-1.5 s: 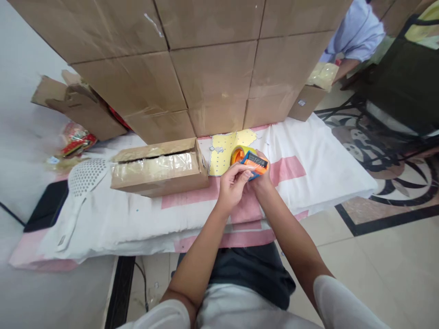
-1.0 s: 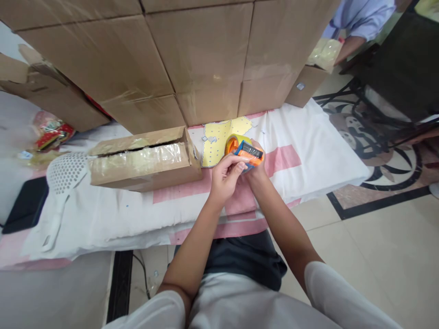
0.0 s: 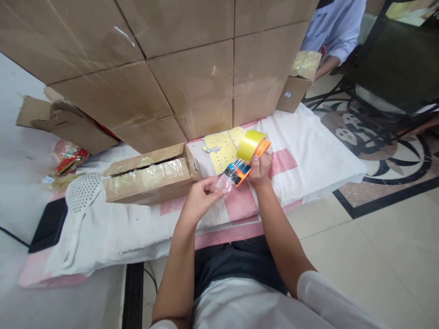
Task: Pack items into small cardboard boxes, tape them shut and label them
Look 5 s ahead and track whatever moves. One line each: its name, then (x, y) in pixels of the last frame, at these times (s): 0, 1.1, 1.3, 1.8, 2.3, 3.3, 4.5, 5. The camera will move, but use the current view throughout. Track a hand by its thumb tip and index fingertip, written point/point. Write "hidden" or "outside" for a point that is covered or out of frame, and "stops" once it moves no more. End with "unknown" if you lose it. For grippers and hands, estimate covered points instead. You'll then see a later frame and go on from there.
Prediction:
orange and blue tape dispenser with yellow roll: (248, 157) (255, 158) (259, 149) (249, 154) (245, 160) stops
strip of clear tape: (225, 184) (245, 185) (234, 184) (185, 196) (201, 203) (138, 214) (110, 176) (113, 175)
left hand: (228, 189)/(224, 186) (251, 192)/(255, 193) (234, 191)/(234, 187) (183, 201)/(180, 193) (194, 226)/(202, 220) (153, 221)/(146, 221) (107, 198)/(126, 181) (107, 198)/(125, 183)
right hand: (252, 155)/(251, 162) (261, 142)/(248, 151) (277, 144)/(265, 150) (251, 154)/(250, 152) (202, 198)/(199, 192) (127, 208)/(92, 206) (107, 164)/(100, 155) (109, 163)/(106, 155)

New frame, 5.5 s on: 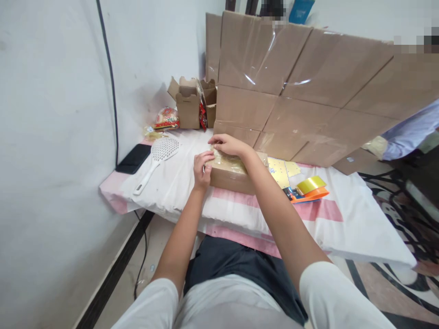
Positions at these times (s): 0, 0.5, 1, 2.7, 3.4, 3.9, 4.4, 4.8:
small cardboard box with taped top: (235, 170) (234, 171) (233, 171) (235, 172) (318, 173) (370, 173) (363, 162) (363, 162)
small cardboard box with notched flaps: (187, 103) (187, 103) (187, 103) (187, 103) (187, 103) (187, 103) (187, 103) (177, 110)
left hand: (209, 164)/(215, 159) (208, 164)/(213, 160) (208, 164)/(212, 161) (206, 180)/(206, 171) (211, 182)/(208, 165) (217, 184)/(215, 172) (192, 123)/(180, 107) (170, 119)/(173, 118)
right hand: (213, 147)/(207, 145) (217, 151)/(207, 146) (218, 156)/(211, 148) (252, 204)/(272, 168) unknown

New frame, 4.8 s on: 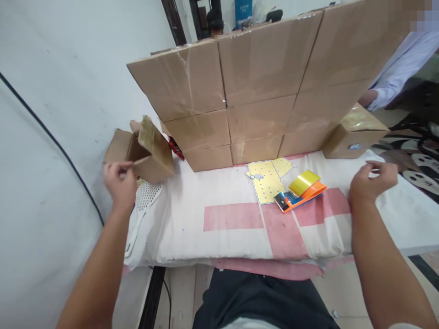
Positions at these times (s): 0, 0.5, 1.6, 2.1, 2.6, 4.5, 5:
small cardboard box with notched flaps: (143, 155) (191, 222) (207, 196) (210, 215) (206, 209) (214, 201) (214, 201)
large colorful snack bag: (142, 167) (142, 167) (99, 141) (208, 190) (186, 182) (228, 201) (230, 203)
left hand: (132, 172)/(134, 170) (134, 236)/(136, 238) (90, 170)/(73, 161) (177, 186)/(174, 178) (158, 192)/(153, 184) (222, 203)/(218, 200) (222, 203)/(219, 200)
right hand: (368, 167)/(364, 159) (228, 246)/(227, 185) (231, 221)/(244, 182) (234, 222)/(245, 179) (233, 224)/(243, 181) unknown

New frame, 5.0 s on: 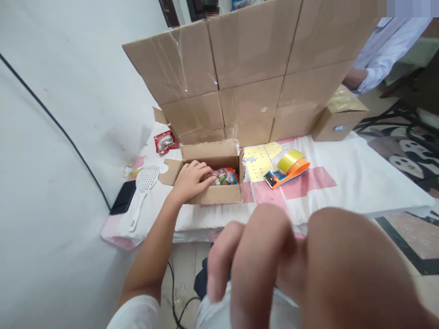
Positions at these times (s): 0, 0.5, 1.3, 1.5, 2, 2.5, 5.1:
large colorful snack bag: (223, 176) (222, 177) (206, 175) stops
left hand: (216, 178)/(214, 177) (215, 178)/(213, 177) (166, 180)/(167, 167) (169, 186)/(182, 172) (169, 186)/(186, 172) (174, 188)/(184, 179) unknown

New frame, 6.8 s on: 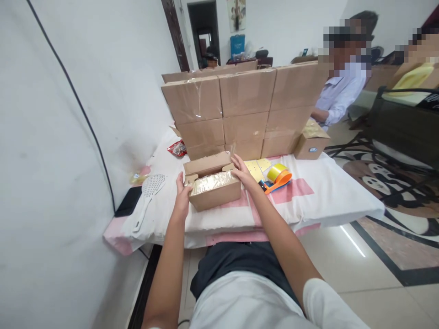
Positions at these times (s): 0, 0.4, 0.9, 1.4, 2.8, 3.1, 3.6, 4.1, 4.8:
orange and blue tape dispenser with yellow roll: (276, 178) (276, 178) (275, 180) (273, 180) (267, 188) (267, 187) (267, 187) (266, 195) (266, 190)
left hand: (192, 187)/(181, 173) (214, 188)/(212, 177) (225, 188)/(214, 178) (233, 187)/(221, 176) (257, 195)/(257, 185) (265, 189)/(263, 190) (263, 185)/(255, 175) (269, 190)/(266, 176) (265, 194)/(265, 198)
right hand: (230, 172)/(232, 153) (233, 171)/(227, 166) (287, 181)/(290, 178) (271, 180)/(272, 180) (275, 180)/(270, 188) (275, 180)/(271, 189) (277, 180)/(271, 188) (271, 182)/(262, 187) (268, 180)/(263, 181)

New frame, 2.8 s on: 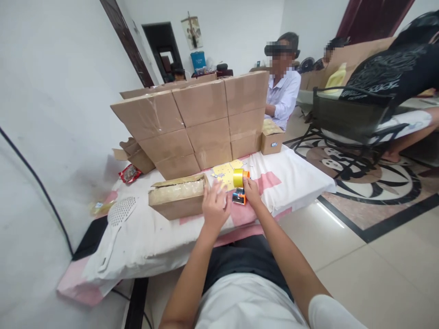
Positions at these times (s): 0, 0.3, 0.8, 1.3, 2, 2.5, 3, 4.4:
left hand: (228, 195)/(228, 185) (238, 187)/(237, 189) (234, 183)/(227, 176) (240, 187)/(237, 175) (239, 192)/(239, 196) (236, 189)/(237, 191) (238, 201)/(237, 200) (237, 213)/(240, 211)
right hand: (243, 176)/(242, 185) (243, 177)/(243, 186) (245, 177)/(242, 185) (240, 179)/(235, 186) (238, 179)/(235, 180) (234, 180)/(233, 179) (236, 179)/(234, 179) (242, 173)/(237, 182)

